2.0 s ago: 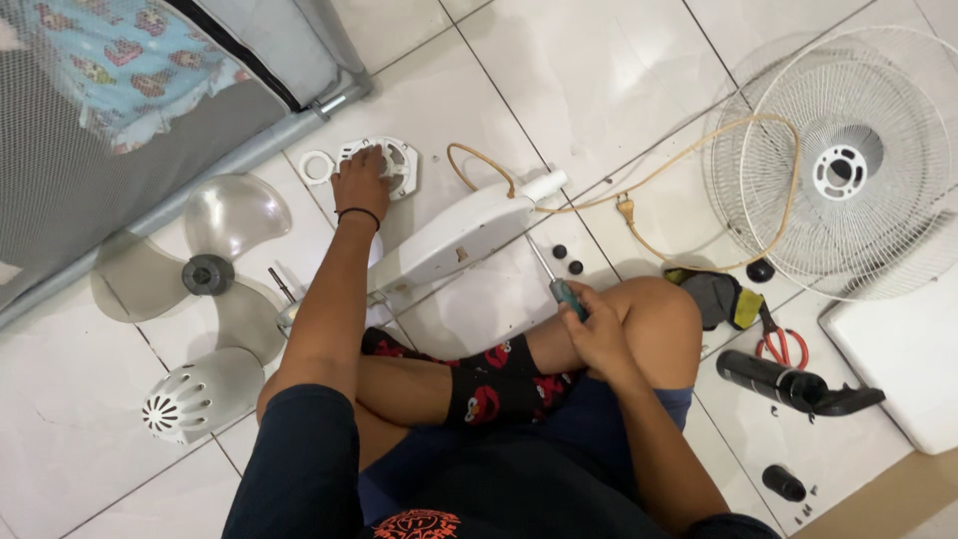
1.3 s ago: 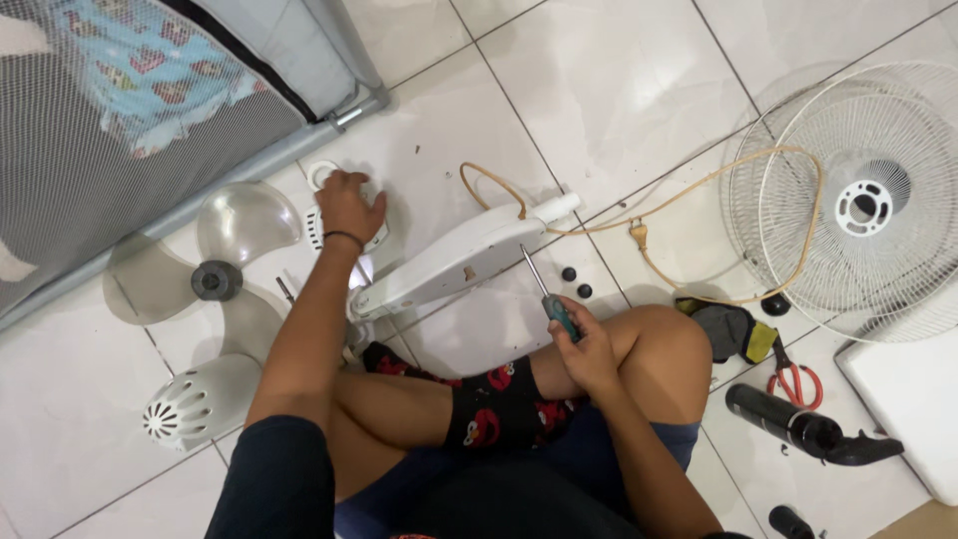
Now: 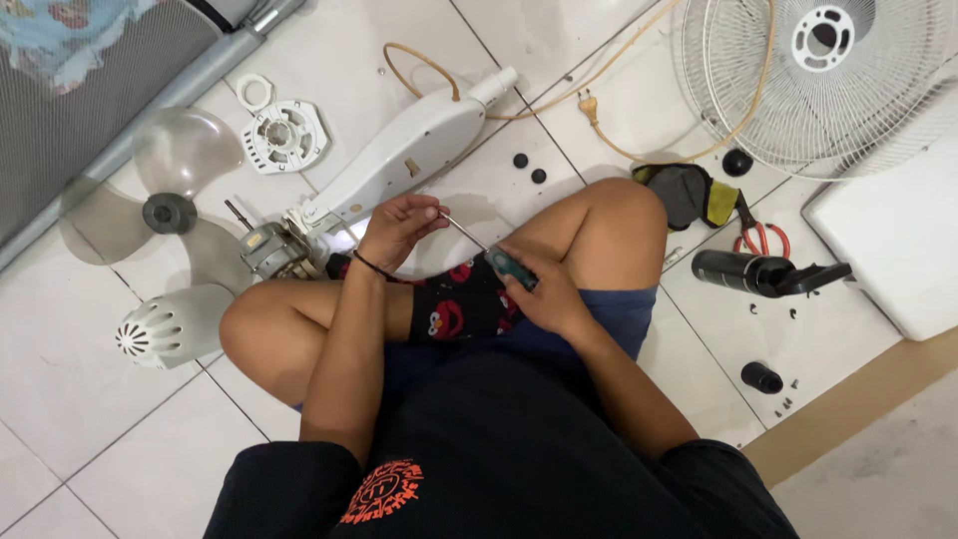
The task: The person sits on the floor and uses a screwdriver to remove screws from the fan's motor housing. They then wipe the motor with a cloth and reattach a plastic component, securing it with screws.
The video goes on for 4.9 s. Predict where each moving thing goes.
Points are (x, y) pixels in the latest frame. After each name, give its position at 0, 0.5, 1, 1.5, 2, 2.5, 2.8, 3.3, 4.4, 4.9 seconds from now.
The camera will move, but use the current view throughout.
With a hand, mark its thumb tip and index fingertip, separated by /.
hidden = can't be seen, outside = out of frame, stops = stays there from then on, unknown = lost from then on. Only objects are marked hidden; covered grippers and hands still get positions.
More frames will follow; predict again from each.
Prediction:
green-handled screwdriver: (494, 256) (503, 262) (503, 250) (511, 221) (476, 189) (466, 184) (464, 182) (458, 182) (472, 183) (475, 184)
small screw: (440, 213) (445, 219) (454, 208) (468, 176) (436, 149) (434, 148) (433, 149) (436, 150) (445, 155) (445, 155)
left hand: (431, 210)/(437, 204) (436, 217)/(443, 202) (444, 213)/(441, 190) (422, 193)/(394, 109) (413, 184)/(380, 103) (413, 182)/(379, 104) (415, 183)/(379, 107) (417, 185)/(381, 107) (422, 188)/(389, 109) (423, 190)/(390, 111)
right hand: (505, 276)/(501, 244) (514, 284)/(511, 250) (515, 275)/(510, 238) (519, 243)/(524, 214) (484, 210)/(489, 185) (472, 202)/(477, 180) (470, 200)/(475, 178) (463, 204)/(469, 177) (471, 196)/(497, 196) (473, 198)/(499, 197)

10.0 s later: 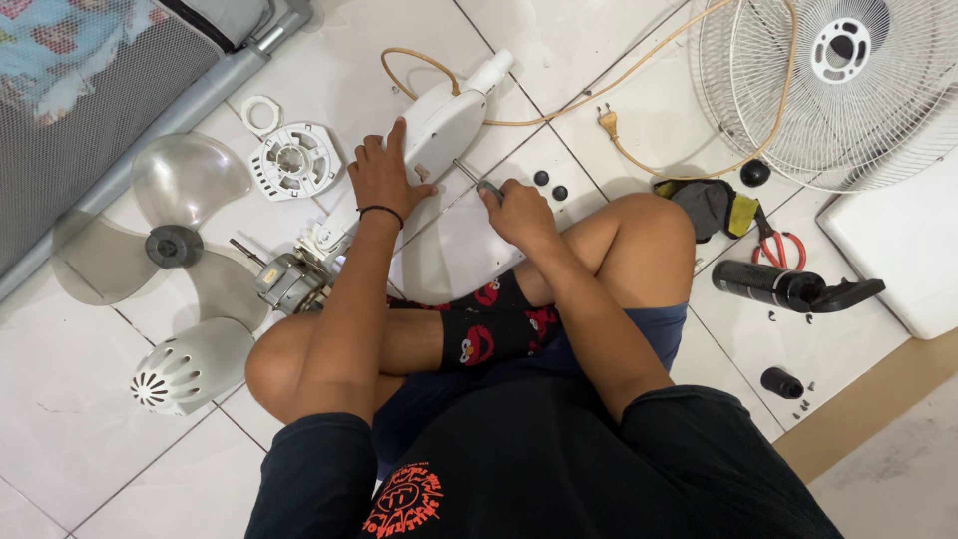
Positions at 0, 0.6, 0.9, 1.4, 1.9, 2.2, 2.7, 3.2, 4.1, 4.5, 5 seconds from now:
right hand: (480, 196)/(504, 197) (480, 207)/(508, 189) (481, 187)/(503, 193) (475, 195)/(499, 200) (480, 186)/(504, 192) (479, 195)/(502, 188) (491, 201)/(485, 176) (484, 191)/(483, 167) stops

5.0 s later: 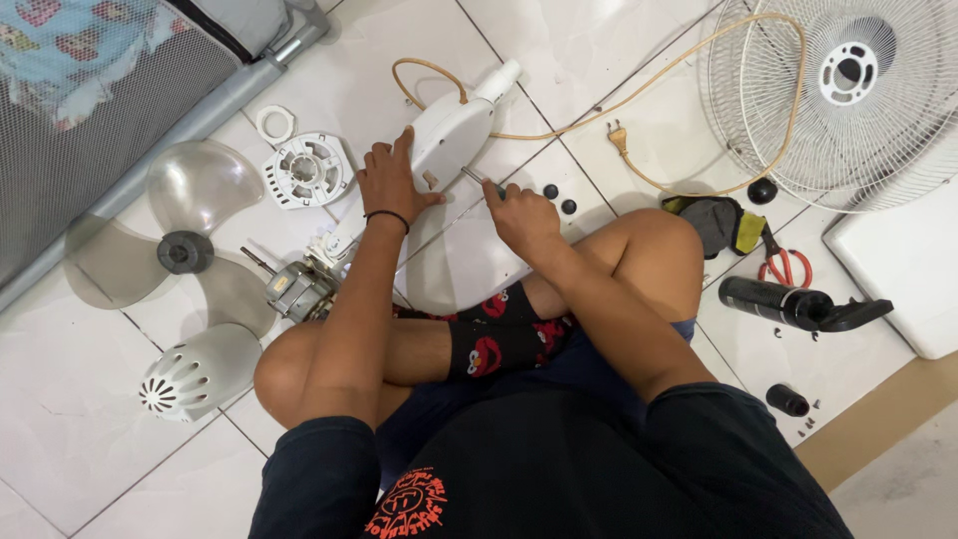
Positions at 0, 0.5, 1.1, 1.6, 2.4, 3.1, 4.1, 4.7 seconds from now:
green-handled screwdriver: (491, 187) (486, 184) (486, 235) (501, 240) (514, 239) stops
white fan stand with motor and cord: (392, 187) (390, 187) (397, 194) (407, 192) (409, 168) (268, 200) (262, 171) (285, 107)
gray and yellow cloth: (718, 225) (718, 225) (718, 225) (718, 225) (752, 200) (756, 174) (448, 262) (403, 151)
left hand: (443, 206)/(406, 129) (442, 205)/(404, 130) (438, 212)/(403, 129) (313, 224)/(337, 221) (350, 188)/(346, 180) (178, 208)/(116, 190) (281, 156)/(211, 122) (330, 102)/(274, 63)
right hand: (502, 207)/(490, 179) (489, 206)/(490, 182) (503, 234)/(499, 218) (515, 232)/(511, 203) (739, 195)/(768, 187) (800, 165)/(792, 171) (469, 243)/(444, 235) (338, 156)/(351, 79)

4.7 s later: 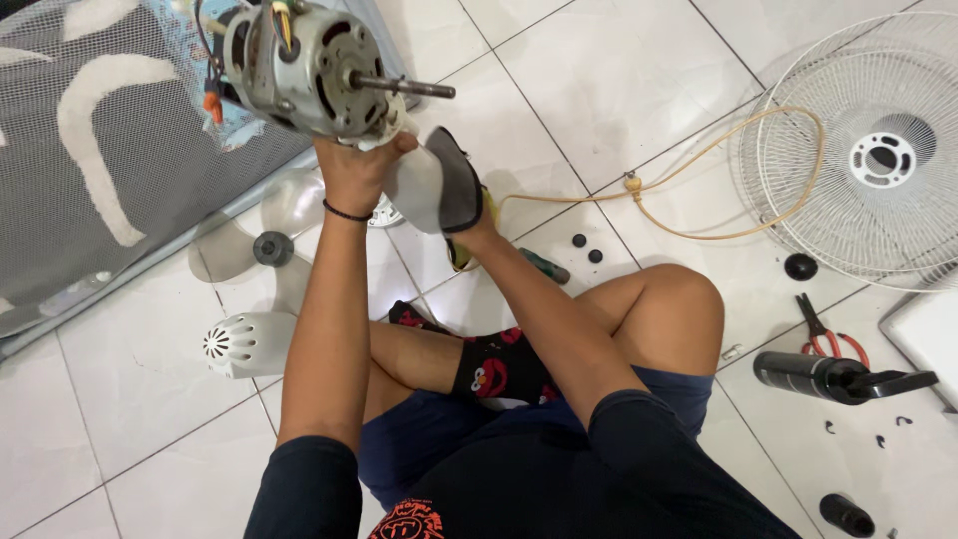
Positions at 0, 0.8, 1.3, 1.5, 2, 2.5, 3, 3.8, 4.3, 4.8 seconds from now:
white fan stand with motor and cord: (385, 138) (394, 132) (410, 142) (413, 133) (419, 127) (424, 124) (416, 84) (382, 109) (392, 137) (391, 140)
gray and yellow cloth: (458, 192) (421, 134) (456, 166) (463, 165) (446, 151) (433, 141) (425, 156) (422, 165) (434, 178) (430, 181)
left hand: (413, 138)/(385, 112) (418, 128)/(405, 100) (443, 143)/(426, 104) (445, 137)/(430, 108) (443, 120)/(433, 98) (436, 117)/(418, 84) (457, 124)/(431, 86) (433, 135)/(401, 105) (409, 127)/(371, 94) (416, 139)/(376, 100)
right hand: (411, 191)/(432, 141) (446, 112)/(416, 78) (473, 106)/(449, 83) (476, 100)/(450, 70) (464, 110)/(440, 85) (457, 122)/(433, 101) (415, 138)/(390, 107) (411, 136)/(411, 97) (427, 128)/(415, 95) (422, 129)/(401, 108)

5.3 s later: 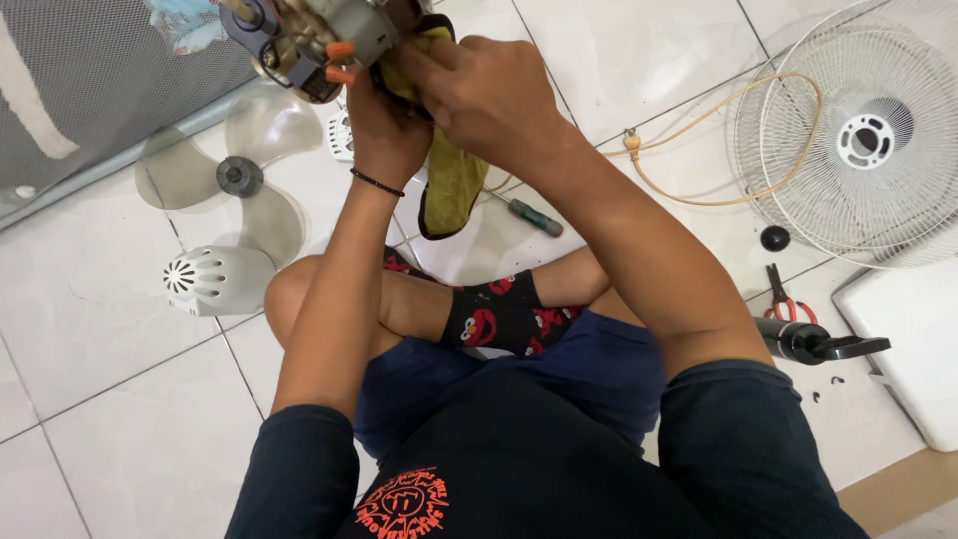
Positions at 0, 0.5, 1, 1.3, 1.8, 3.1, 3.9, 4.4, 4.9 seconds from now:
white fan stand with motor and cord: (367, 52) (364, 41) (358, 42) (402, 68) (382, 45) (406, 80) (378, 61) (404, 86) (408, 73)
gray and yellow cloth: (446, 157) (445, 179) (437, 162) (462, 135) (440, 16) (482, 101) (481, 95) (461, 97) (463, 67)
left hand: (425, 88)/(398, 44) (439, 66)/(411, 31) (427, 82)/(397, 42) (432, 74)/(390, 28) (430, 66)/(379, 3) (427, 87)/(394, 16) (390, 72)/outside (431, 91)/(410, 27) (435, 77)/outside
right hand: (422, 84)/(402, 51) (408, 79)/(411, 57) (415, 87)/(403, 51) (506, 66)/(507, 29) (415, 56)/(410, 18) (419, 36)/outside (479, 96)/(484, 44) (462, 77)/(448, 17) (458, 74)/(455, 40)

